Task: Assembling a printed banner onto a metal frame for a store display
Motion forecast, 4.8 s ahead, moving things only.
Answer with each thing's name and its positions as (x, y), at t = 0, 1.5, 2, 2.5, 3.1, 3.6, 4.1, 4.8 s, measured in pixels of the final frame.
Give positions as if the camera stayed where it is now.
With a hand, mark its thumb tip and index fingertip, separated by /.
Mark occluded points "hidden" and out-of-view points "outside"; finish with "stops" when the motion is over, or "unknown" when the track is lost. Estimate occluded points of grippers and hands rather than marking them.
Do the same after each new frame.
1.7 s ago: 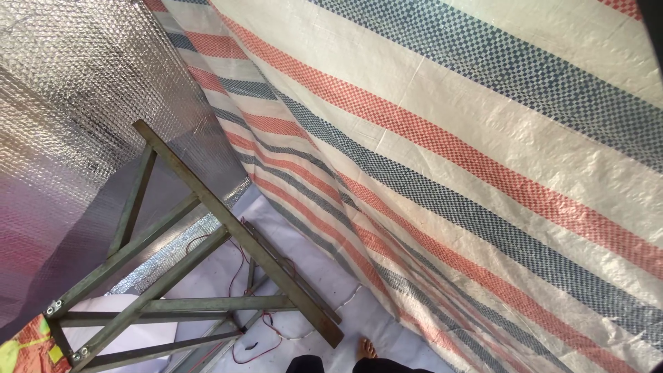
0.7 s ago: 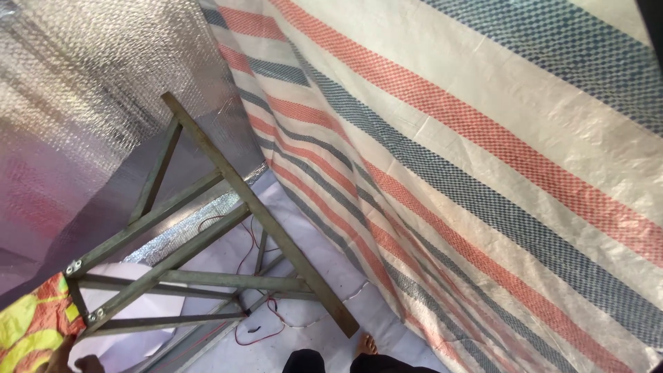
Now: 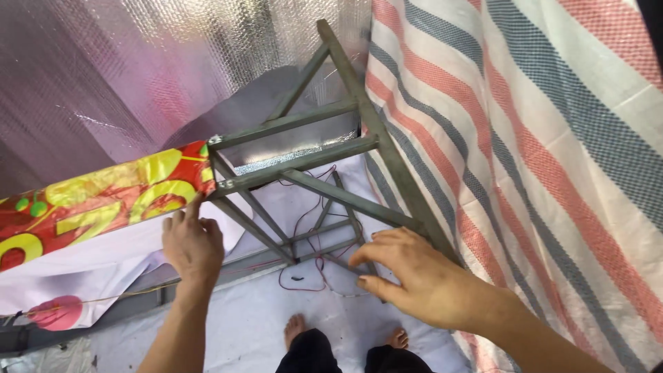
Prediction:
red and yellow printed banner: (98, 207) outside outside outside outside outside outside outside
left hand: (202, 221)/(199, 195) (184, 228)/(200, 202) (174, 218)/(189, 208) (170, 211)/(188, 199) (175, 207)/(181, 201) (178, 199)/(188, 194) (169, 200)/(179, 193) (188, 227)/(197, 201)
right hand: (359, 283)/(348, 269) (176, 205)/(183, 212) (184, 187)/(198, 195) (197, 200)/(210, 206) (192, 199)/(201, 203) (203, 212)/(206, 213) (203, 210)/(211, 206) (183, 190)/(193, 204)

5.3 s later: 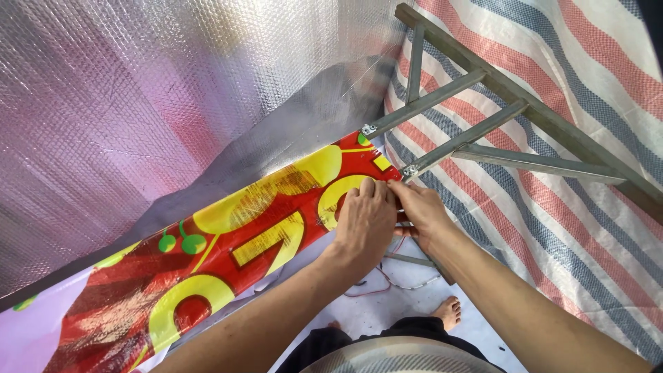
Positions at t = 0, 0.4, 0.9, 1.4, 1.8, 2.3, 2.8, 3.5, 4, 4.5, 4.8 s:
small metal screw: hidden hidden hidden hidden hidden hidden (366, 199) (389, 185) (400, 185) (401, 178) (397, 172)
left hand: (397, 228)/(385, 190) (385, 194)/(380, 183) (385, 186)/(380, 176) (381, 185)/(376, 172) (381, 188)/(375, 176) (368, 175)/(373, 175) (352, 174)/(367, 175) (347, 169)/(370, 174) (372, 174)/(370, 174) (386, 197)/(383, 183) (388, 189)/(386, 184)
right hand: (388, 176)/(388, 193) (389, 187)/(386, 195) (386, 186)/(384, 196) (389, 187)/(384, 197) (390, 194)/(386, 178) (395, 223)/(385, 183) (398, 209)/(386, 178) (386, 188)/(389, 187) (405, 195)/(405, 190) (405, 178)/(407, 176) (400, 171)/(401, 167)

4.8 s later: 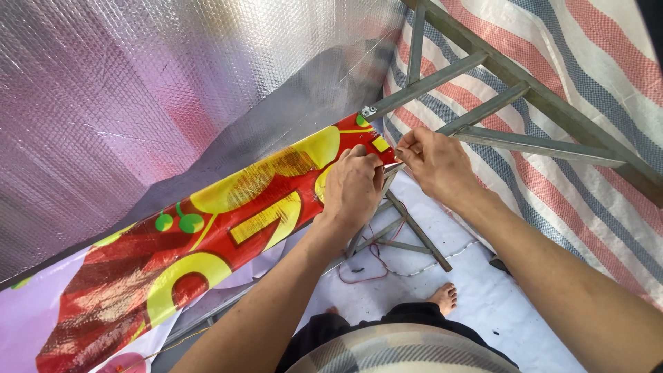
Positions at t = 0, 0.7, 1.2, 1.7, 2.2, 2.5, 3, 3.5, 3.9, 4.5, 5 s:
left hand: (386, 169)/(385, 165) (386, 174)/(384, 172) (382, 179)/(387, 168) (380, 183)/(385, 170) (384, 180)/(387, 168) stops
right hand: (399, 150)/(400, 147) (397, 148)/(395, 147) (397, 154)/(396, 150) (393, 159)/(392, 155) (390, 162)/(388, 154) (391, 163)/(387, 155) (391, 158)/(388, 156) (386, 160)/(390, 157) (388, 160)/(386, 156) stops

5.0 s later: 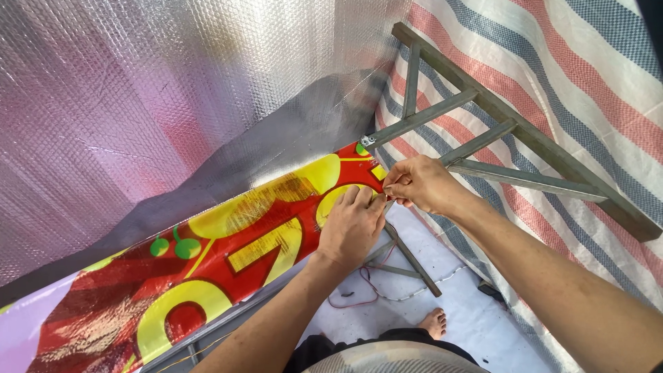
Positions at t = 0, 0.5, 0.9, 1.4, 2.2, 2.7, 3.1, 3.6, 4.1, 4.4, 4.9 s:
left hand: (385, 214)/(384, 200) (386, 214)/(385, 202) (385, 211)/(384, 199) (385, 211)/(380, 205) (384, 209)/(376, 211) (382, 209)/(376, 213) (381, 206)/(377, 209) (377, 205)/(376, 205) (382, 207)/(377, 208) (381, 204)/(377, 206) (379, 202)/(376, 202)
right hand: (390, 193)/(385, 188) (388, 191)/(385, 184) (388, 191)/(386, 185) (387, 192)/(385, 192) (394, 192)/(391, 191) (390, 190)/(386, 185) (391, 186)/(388, 181) (396, 182)/(396, 178) (388, 194)/(385, 189) stops

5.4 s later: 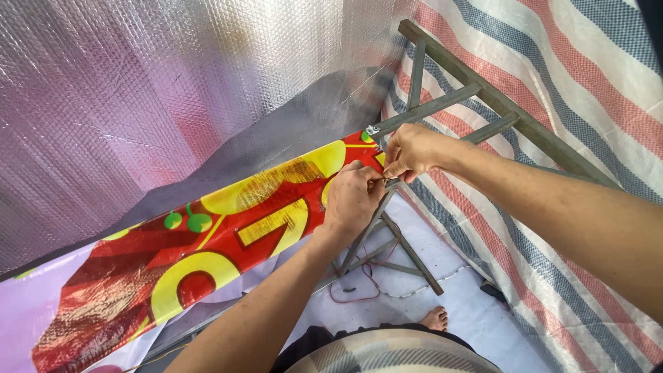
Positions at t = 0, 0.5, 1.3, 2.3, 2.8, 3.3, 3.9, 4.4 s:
left hand: (381, 185)/(380, 182) (381, 186)/(383, 179) (386, 193)/(382, 185) (379, 202)/(376, 182) stops
right hand: (388, 177)/(387, 170) (385, 177)/(385, 169) (388, 181)/(389, 177) (383, 170)/(391, 178) (387, 174)/(398, 183) (381, 177)/(393, 172) stops

